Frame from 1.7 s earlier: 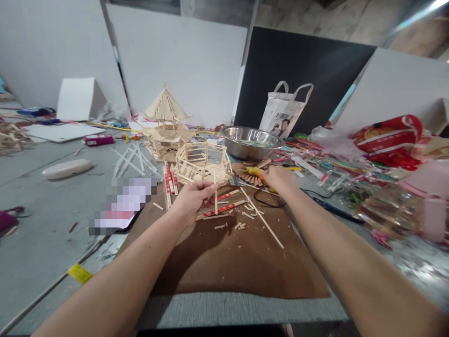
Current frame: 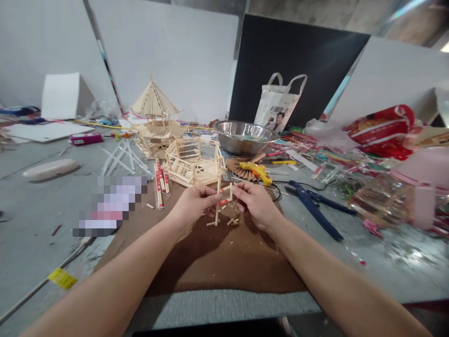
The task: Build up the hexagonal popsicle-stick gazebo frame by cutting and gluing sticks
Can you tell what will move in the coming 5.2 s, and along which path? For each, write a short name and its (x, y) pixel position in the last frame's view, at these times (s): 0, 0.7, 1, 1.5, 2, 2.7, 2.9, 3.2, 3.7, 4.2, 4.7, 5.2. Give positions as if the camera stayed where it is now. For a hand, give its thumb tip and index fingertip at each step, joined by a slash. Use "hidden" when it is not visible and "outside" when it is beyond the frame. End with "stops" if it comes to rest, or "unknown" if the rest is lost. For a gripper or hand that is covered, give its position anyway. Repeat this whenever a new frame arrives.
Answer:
wooden stick assembly: (218, 200) (222, 207) (222, 207) (222, 207) (222, 208) (209, 193) (208, 195) (208, 195) (210, 192) stops
left hand: (225, 196)/(219, 199) (232, 201)/(224, 203) (232, 202)/(225, 204) (231, 201)/(225, 205) (231, 202)/(224, 205) (212, 184)/(207, 189) (213, 185)/(208, 189) (212, 184)/(207, 187) stops
right hand: (230, 188)/(232, 193) (227, 188)/(228, 193) (227, 189)/(228, 194) (226, 190)/(226, 194) (226, 190)/(226, 194) (217, 219)/(216, 221) (212, 224)/(215, 224) (218, 210)/(219, 213) (217, 200)/(220, 203) stops

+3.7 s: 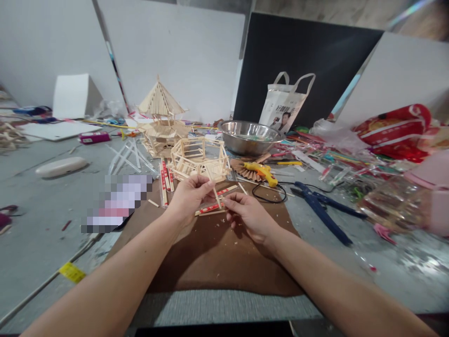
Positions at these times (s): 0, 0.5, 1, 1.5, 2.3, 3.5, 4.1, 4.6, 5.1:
yellow hot glue gun: (261, 170) (261, 170) (261, 170) (261, 170) (262, 171) (275, 160) (265, 172) stops
wooden stick assembly: (215, 192) (216, 192) (216, 192) (216, 192) (219, 196) (221, 188) (216, 182) stops
left hand: (217, 181)/(211, 185) (217, 182)/(211, 185) (217, 182)/(211, 185) (218, 183)/(211, 186) (224, 191)/(220, 194) (218, 195)/(219, 197) (212, 187)/(212, 187) stops
right hand: (222, 200)/(225, 204) (221, 201)/(223, 205) (221, 201)/(223, 205) (221, 201)/(224, 206) (275, 178)/(275, 178) (272, 175)/(268, 172) (266, 178)/(264, 190) stops

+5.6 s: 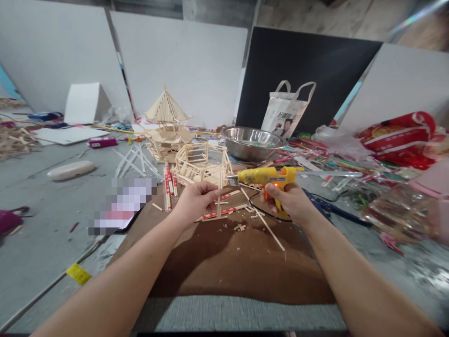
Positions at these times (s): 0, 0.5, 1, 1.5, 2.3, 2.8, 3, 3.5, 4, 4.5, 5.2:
yellow hot glue gun: (267, 178) (262, 181) (261, 181) (260, 184) (264, 180) (263, 181) (265, 179) (267, 177) (267, 176) (260, 187) (257, 190)
wooden stick assembly: (220, 195) (220, 197) (220, 198) (220, 198) (221, 201) (221, 201) (222, 203) (222, 203) (222, 203) (208, 186) (211, 188)
left hand: (223, 191)/(220, 194) (223, 191)/(219, 193) (222, 192)/(218, 194) (222, 192)/(218, 193) (224, 194)/(220, 195) (224, 194)/(221, 196) (225, 196)/(222, 198) (226, 196)/(223, 199) (226, 196)/(223, 199) (209, 178)/(208, 180) (212, 179)/(210, 182)
right hand: (265, 184)/(264, 195) (260, 190)/(263, 195) (259, 191)/(262, 195) (258, 194)/(261, 198) (261, 189)/(263, 194) (261, 189)/(263, 195) (262, 188)/(264, 195) (264, 185)/(266, 194) (263, 184)/(265, 193) (257, 199)/(256, 197) (253, 203)/(254, 200)

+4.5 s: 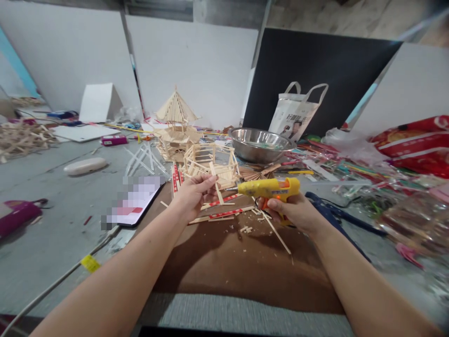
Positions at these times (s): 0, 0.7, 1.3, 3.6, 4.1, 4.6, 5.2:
yellow hot glue gun: (269, 189) (266, 192) (267, 192) (266, 204) (268, 203) (273, 198) (275, 167)
wooden stick assembly: (217, 186) (219, 188) (219, 188) hidden (209, 178) (209, 177) (175, 169)
right hand: (267, 202)/(265, 200) (262, 205)/(263, 203) (263, 206)/(264, 202) (255, 214)/(258, 207) (256, 214)/(260, 207) (258, 209)/(264, 205) (270, 174)/(266, 180)

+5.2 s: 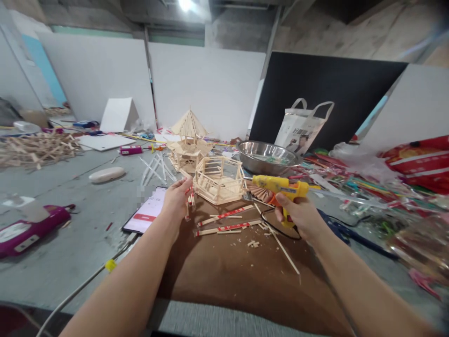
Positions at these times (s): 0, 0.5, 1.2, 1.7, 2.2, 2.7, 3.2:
yellow hot glue gun: (281, 187) (272, 175) (263, 169) (245, 172) stops
wooden stick assembly: (188, 183) (190, 183) (210, 194) (211, 197) stops
left hand: (195, 177)/(191, 179) (195, 177)/(194, 180) (210, 189)/(207, 195) (213, 192)/(210, 198) stops
right hand: (276, 193)/(272, 198) (269, 180)/(264, 187) (259, 174)/(258, 183) (241, 180)/(250, 186) stops

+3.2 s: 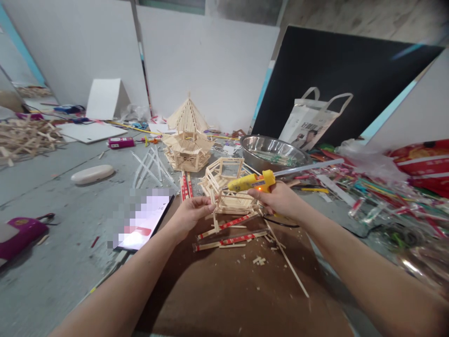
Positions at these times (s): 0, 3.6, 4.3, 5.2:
yellow hot glue gun: (253, 183) hidden hidden (292, 191)
wooden stick assembly: (214, 211) (229, 199) (246, 193) hidden
left hand: (216, 206)/(213, 210) (236, 197)/(229, 201) (238, 201)/(237, 204) (239, 206)/(235, 208)

